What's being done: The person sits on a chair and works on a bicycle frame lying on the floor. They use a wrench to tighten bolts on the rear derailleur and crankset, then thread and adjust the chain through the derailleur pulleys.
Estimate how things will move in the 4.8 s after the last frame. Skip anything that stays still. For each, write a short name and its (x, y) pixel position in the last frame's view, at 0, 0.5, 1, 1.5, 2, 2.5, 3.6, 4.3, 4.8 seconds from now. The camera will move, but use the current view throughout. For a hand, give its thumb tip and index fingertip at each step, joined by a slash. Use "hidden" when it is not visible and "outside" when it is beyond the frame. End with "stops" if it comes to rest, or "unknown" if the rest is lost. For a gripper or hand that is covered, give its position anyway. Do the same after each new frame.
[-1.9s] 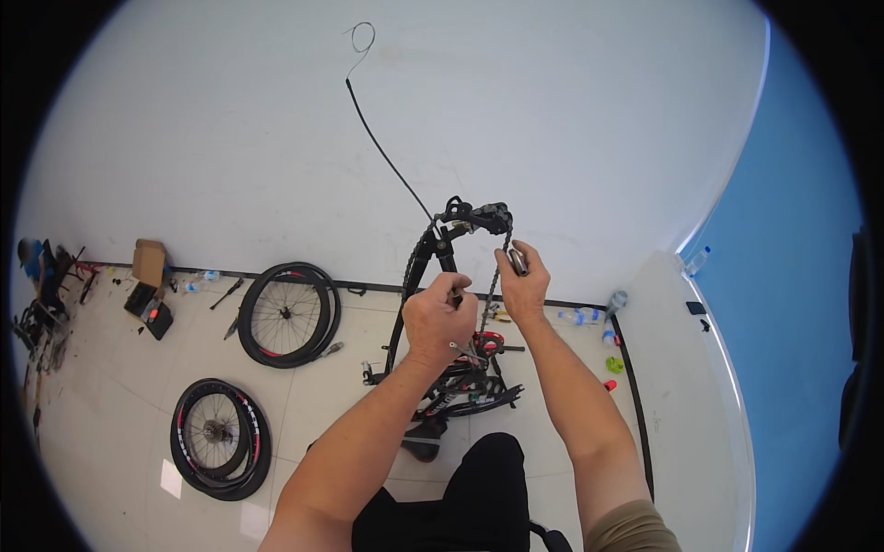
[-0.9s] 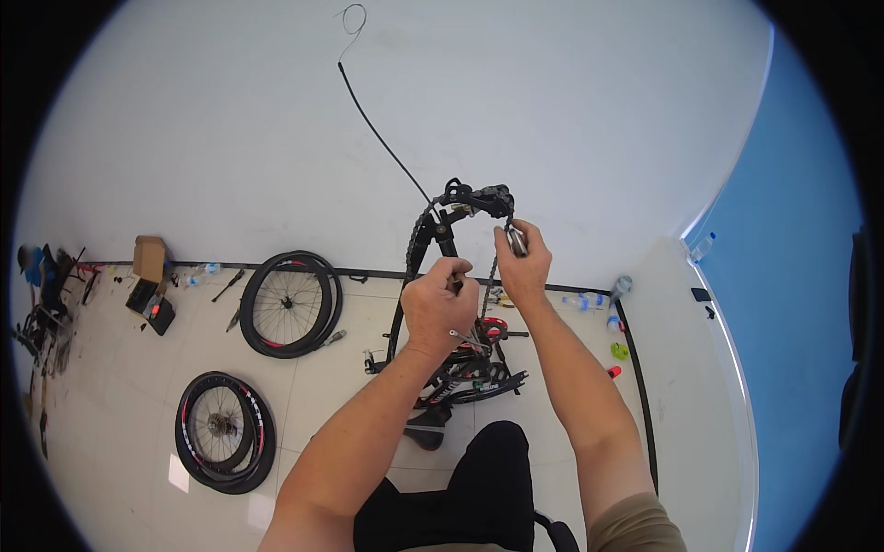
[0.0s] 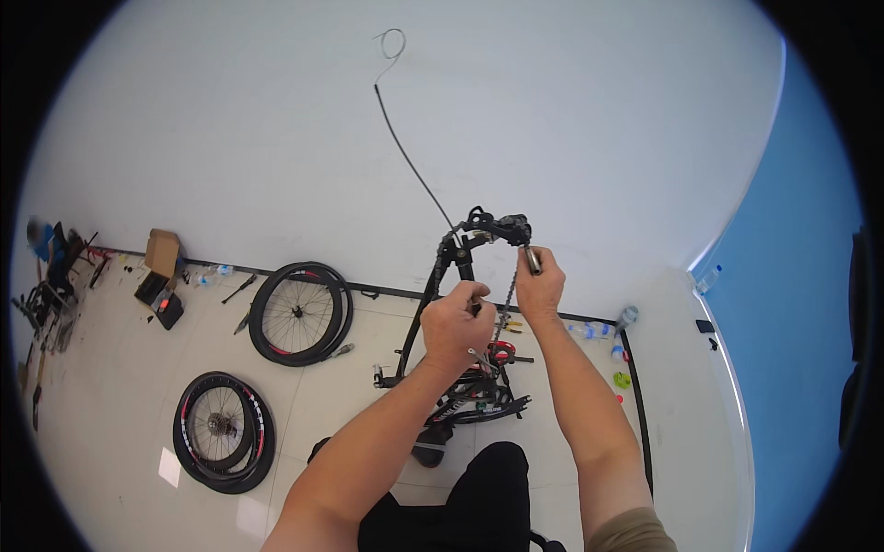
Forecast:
metal wrench: (533, 261) (531, 277) (529, 263) (526, 274) (525, 282) (530, 263) (529, 273) (526, 274) (525, 282)
bicycle chain: (510, 294) (513, 300) (508, 301) (507, 302) (506, 315) (505, 307) (508, 310) (505, 314) (505, 317)
right hand: (520, 254)/(527, 253) (518, 272)/(527, 269) (518, 258)/(524, 257) (514, 265)/(525, 260) (513, 276)/(522, 274) (518, 257)/(524, 258) (517, 264)/(522, 267) (515, 269)/(521, 274) (513, 277)/(521, 277)

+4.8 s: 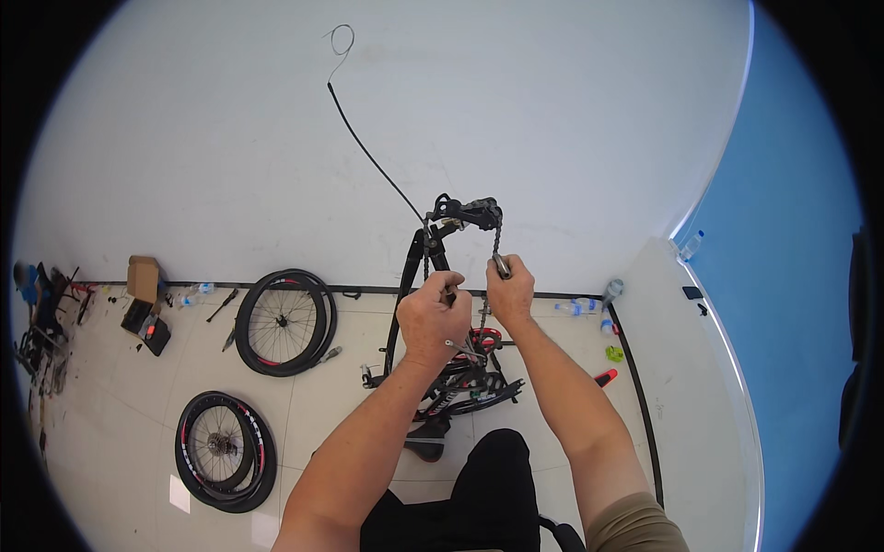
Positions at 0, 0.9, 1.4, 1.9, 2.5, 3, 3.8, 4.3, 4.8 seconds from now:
metal wrench: (503, 266) (505, 244) (511, 272) (469, 342) (453, 332) stops
bicycle chain: (486, 304) (488, 288) (488, 276) (492, 275) (484, 266) stops
black bicycle frame: (443, 335) (445, 335) (443, 340) (449, 337) (432, 316) (426, 320) (431, 315) stops
left hand: (454, 288)/(456, 281) (453, 287)/(456, 280) (456, 288)/(458, 281) (452, 284)/(451, 277) (429, 268)/(391, 266) (384, 248)/(375, 246) (388, 230)/(387, 224) (397, 221)/(401, 217) (410, 226)/(409, 220)
right hand: (491, 263)/(498, 262) (495, 239)/(502, 245) (489, 261)/(490, 262) (448, 333)/(453, 327) (435, 323)/(445, 323) (434, 325)/(444, 323) stops

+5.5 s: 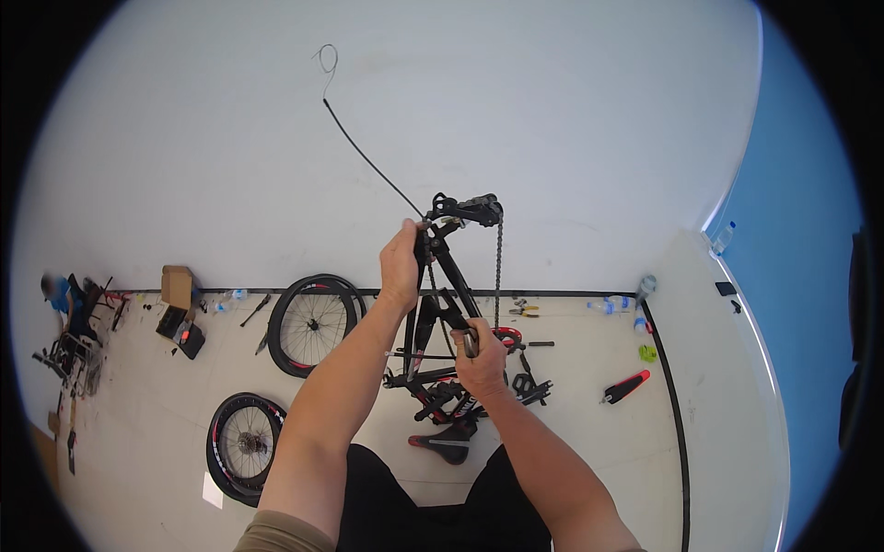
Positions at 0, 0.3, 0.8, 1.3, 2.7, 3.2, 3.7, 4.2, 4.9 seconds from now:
metal wrench: (471, 342) (473, 341) (473, 341) (474, 341) (470, 342) (473, 340) (524, 297) (537, 234) (522, 238)
left hand: (416, 224)/(431, 228) (429, 226)/(429, 218) (427, 228)/(426, 208) (404, 219)/(399, 204) (420, 227)/(410, 207) (445, 243)/(429, 235) (442, 241)/(434, 252) stops
right hand: (452, 333)/(463, 328) (453, 335)/(463, 328) (454, 333)/(464, 327) (455, 333)/(465, 326) (452, 334)/(463, 328) (456, 331)/(465, 327) (501, 284)/(499, 286) (510, 235)/(509, 240) (498, 241)/(499, 247)

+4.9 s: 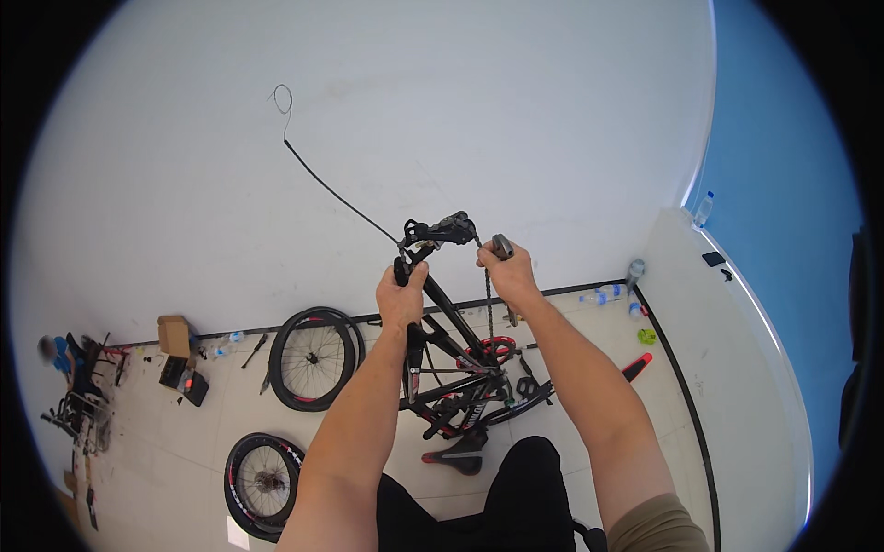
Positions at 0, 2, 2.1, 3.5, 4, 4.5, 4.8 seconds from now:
metal wrench: (501, 247) (494, 233) (495, 229) (507, 239) stops
right hand: (478, 254)/(481, 259) (472, 242)/(482, 245) (473, 241)/(483, 244) (485, 246)/(489, 247) (485, 246)/(490, 248) (486, 238)/(492, 238) (487, 246)/(496, 248)

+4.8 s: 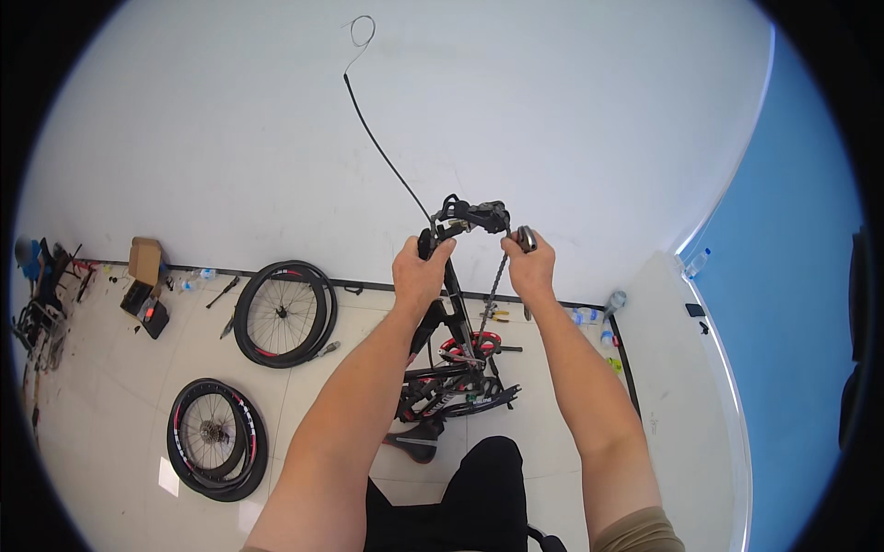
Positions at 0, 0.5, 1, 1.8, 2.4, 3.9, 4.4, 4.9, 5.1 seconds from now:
metal wrench: (526, 239) (526, 243) (523, 250) (516, 260) (521, 245) (520, 265) (513, 265) (521, 245) (517, 252)
right hand: (503, 241)/(510, 245) (505, 244)/(510, 240) (506, 252)/(514, 256) (501, 260)/(509, 265) (504, 242)/(512, 247) (504, 258)/(513, 256) (499, 262)/(506, 267) (505, 239)/(511, 245) (503, 250)/(510, 257)

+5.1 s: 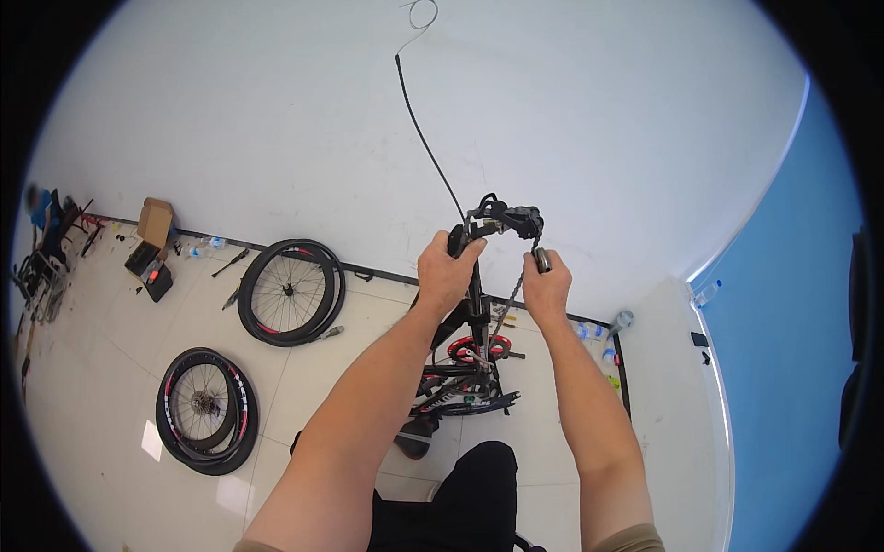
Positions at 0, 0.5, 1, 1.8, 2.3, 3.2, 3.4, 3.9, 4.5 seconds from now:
metal wrench: (541, 259) (542, 259) (540, 272) (537, 268) (546, 252) (547, 256) (544, 264) (546, 257) (522, 298)
bicycle chain: (514, 294) (512, 286) (516, 294) (510, 299) (514, 286) (517, 291) (517, 293) (514, 289) (522, 270)
right hand: (528, 256)/(534, 263) (525, 253)/(532, 255) (527, 265)/(532, 272) (525, 261)/(529, 270) (529, 246)/(533, 248) (532, 250)/(537, 258) (530, 260)/(534, 267) (529, 251)/(535, 254) (498, 281)/(497, 283)

